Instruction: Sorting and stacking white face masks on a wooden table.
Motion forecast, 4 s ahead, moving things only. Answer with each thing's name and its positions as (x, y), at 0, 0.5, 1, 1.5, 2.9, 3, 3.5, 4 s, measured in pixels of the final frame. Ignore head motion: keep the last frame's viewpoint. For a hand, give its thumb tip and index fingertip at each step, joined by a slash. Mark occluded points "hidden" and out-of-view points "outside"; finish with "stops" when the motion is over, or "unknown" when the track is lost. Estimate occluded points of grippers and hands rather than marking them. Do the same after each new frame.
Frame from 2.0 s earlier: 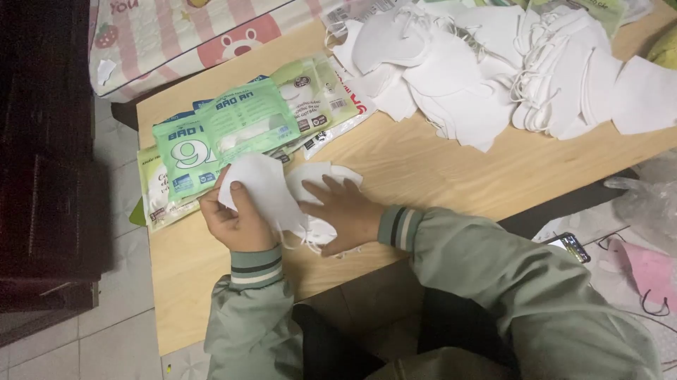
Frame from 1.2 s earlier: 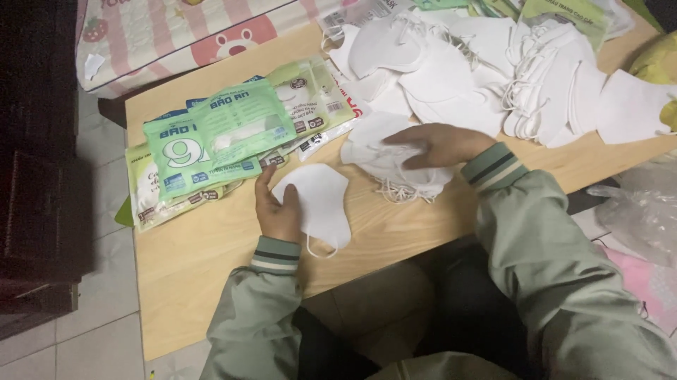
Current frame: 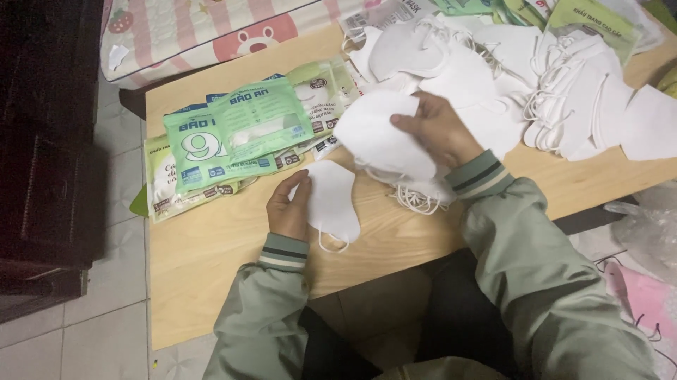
white face mask: (383, 133) (336, 191) (329, 195) (327, 199) hidden hidden hidden hidden
white face mask: hidden (413, 155) (397, 156) (396, 153) (331, 199) (333, 199) hidden hidden
white face mask: hidden hidden hidden hidden (381, 140) (382, 138) (328, 194) (321, 196)
white face mask: hidden hidden hidden hidden (396, 174) (396, 174) (396, 174) (408, 163)
left hand: (308, 183)/(305, 172) (312, 187)/(298, 171) (305, 189)/(300, 173) (301, 186)/(300, 174) (301, 187)/(298, 176) (301, 184)/(297, 176) (298, 181)/(301, 182) (288, 187)/(280, 171)
right hand: (390, 119)/(394, 104) (334, 180)/(337, 167) (410, 163)/(405, 139) (411, 151)/(409, 143) (407, 145)/(401, 140) (407, 143)/(401, 135) (347, 216)/(338, 199) (383, 204)/(373, 175)

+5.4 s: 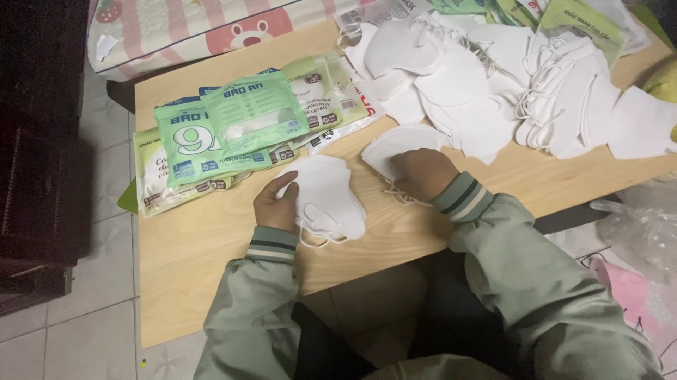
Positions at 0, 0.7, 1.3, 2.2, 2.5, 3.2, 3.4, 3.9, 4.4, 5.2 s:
white face mask: (404, 152) (374, 150) (327, 196) (331, 197) hidden hidden hidden hidden hidden hidden
white face mask: hidden (414, 153) (414, 153) (383, 143) (336, 193) (332, 201) (334, 201) (336, 207) hidden hidden
white face mask: hidden hidden hidden hidden (413, 158) (405, 153) (405, 153) (351, 164) (336, 202) (330, 203)
white face mask: hidden hidden hidden hidden hidden hidden hidden (414, 152) (414, 152) (351, 160)
left hand: (293, 185)/(291, 172) (298, 183)/(297, 174) (304, 185)/(289, 167) (303, 183)/(303, 175) (306, 177)/(310, 180) (306, 188)/(302, 174) (304, 187)/(302, 174) (308, 173)/(312, 175) (310, 183)/(309, 181) (301, 181)/(306, 177)
right hand: (400, 199)/(395, 182) (381, 161)/(380, 151) (345, 189)/(341, 180) (387, 151)/(388, 148) (341, 205)/(337, 192) (399, 180)/(400, 162) (407, 167)/(405, 160) (360, 180)/(358, 172) (374, 169)/(370, 158) (359, 177)/(360, 170)

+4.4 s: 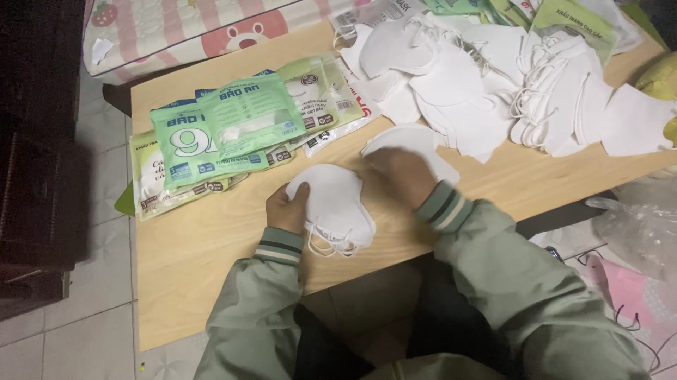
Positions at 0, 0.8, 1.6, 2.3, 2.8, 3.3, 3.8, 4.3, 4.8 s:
white face mask: (409, 151) (348, 161) (327, 199) (335, 203) hidden hidden hidden hidden hidden
white face mask: hidden (411, 154) (402, 151) (359, 161) (330, 201) (332, 204) hidden hidden hidden
white face mask: hidden hidden hidden (411, 153) (411, 153) (398, 153) (337, 201) (336, 208) (334, 207)
left hand: (307, 184)/(307, 182) (299, 183)/(303, 179) (298, 187)/(273, 159) (309, 177)/(306, 172) (307, 189)/(294, 168) (302, 193)/(302, 175) (312, 173)/(311, 174) (301, 191)/(307, 179) (300, 190)/(305, 178)
right hand: (371, 170)/(367, 159) (356, 178)/(357, 170) (392, 176)/(392, 162) (365, 175)/(362, 169) (343, 189)/(338, 182) (395, 161)/(396, 157) (333, 202)/(329, 195) (390, 175)/(391, 164) (398, 158)/(400, 155)

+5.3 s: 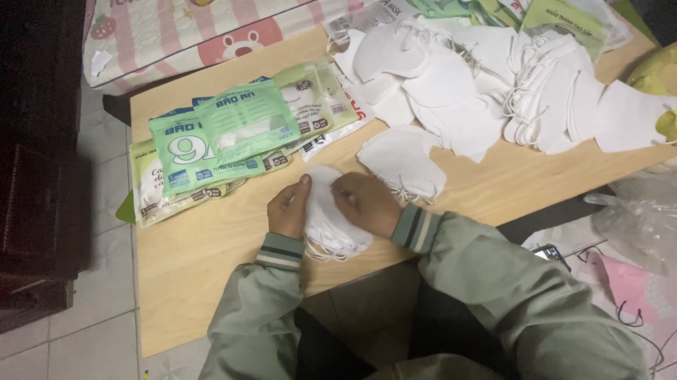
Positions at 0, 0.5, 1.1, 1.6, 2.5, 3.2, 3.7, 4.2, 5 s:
white face mask: (402, 158) (396, 153) (344, 167) (330, 200) hidden hidden hidden hidden hidden
white face mask: hidden hidden (404, 158) (404, 158) (343, 188) (330, 204) (333, 207) hidden hidden
white face mask: hidden hidden hidden hidden (409, 148) (419, 159) (434, 159) (346, 196) (334, 202)
white face mask: hidden hidden hidden hidden hidden hidden hidden (408, 161) (399, 148)
left hand: (312, 176)/(310, 181) (296, 191)/(293, 188) (297, 194)/(300, 188) (300, 193)/(302, 188) (287, 179)/(283, 182) (273, 195)/(276, 185) (275, 198)/(277, 186) (283, 188)/(281, 203) (288, 196)/(285, 180)
right hand: (337, 196)/(332, 188) (390, 178)/(394, 165) (349, 183)/(348, 173) (324, 219)/(325, 205) (326, 183)/(323, 182) (359, 184)/(350, 171) (371, 163)/(367, 168) (306, 216)/(313, 223) (389, 161)/(385, 158)

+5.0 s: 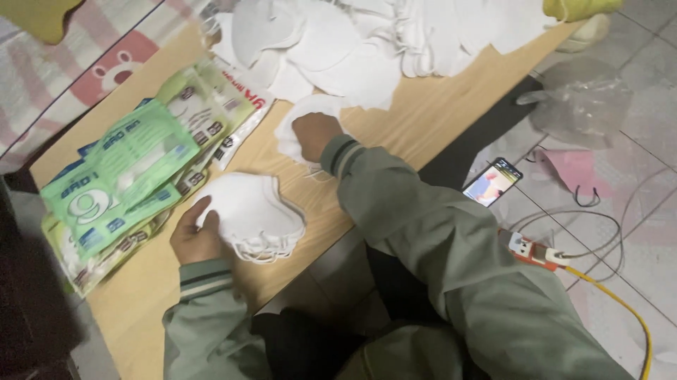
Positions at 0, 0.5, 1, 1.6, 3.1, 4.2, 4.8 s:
white face mask: (308, 125) (244, 198) (254, 215) (242, 213) hidden hidden hidden
white face mask: hidden (316, 132) (310, 129) (294, 137) (239, 206) (243, 205) (244, 204)
left hand: (213, 215)/(204, 201) (200, 202)/(212, 202) (211, 213)/(213, 211) (201, 213)/(199, 208) (205, 204)/(205, 196) (214, 204)/(212, 195) (214, 204)/(212, 195)
right hand: (308, 139)/(304, 138) (254, 179)/(249, 173) (289, 141)/(283, 129) (290, 120)/(291, 109) (297, 103)/(302, 94) (318, 116)/(322, 87) (299, 97)/(298, 83)

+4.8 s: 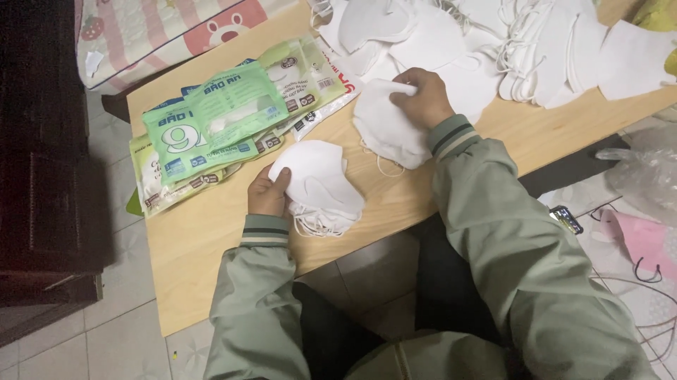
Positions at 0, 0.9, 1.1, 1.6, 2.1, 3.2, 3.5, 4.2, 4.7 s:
white face mask: (315, 177) (325, 206) (314, 185) hidden hidden hidden hidden hidden hidden
white face mask: (389, 120) (324, 163) (340, 133) (321, 177) (299, 182) (297, 172) (299, 170) hidden hidden
white face mask: hidden (405, 122) (405, 122) (405, 122) (391, 120) (430, 117) (417, 86) (366, 171) (359, 171)
left hand: (285, 170)/(283, 162) (291, 168)/(292, 161) (287, 169)/(272, 154) (281, 165)/(276, 162) (267, 175)/(258, 166) (268, 173)/(262, 158) (269, 172)/(266, 151) (271, 152)/(278, 151) (282, 168)/(272, 150)
right hand: (394, 93)/(395, 81) (326, 145)/(331, 130) (351, 107)/(357, 94) (320, 154)/(322, 139) (379, 115)/(394, 86) (395, 107)/(388, 94) (368, 93)/(354, 75) (314, 146)/(309, 131) (384, 108)/(391, 86)

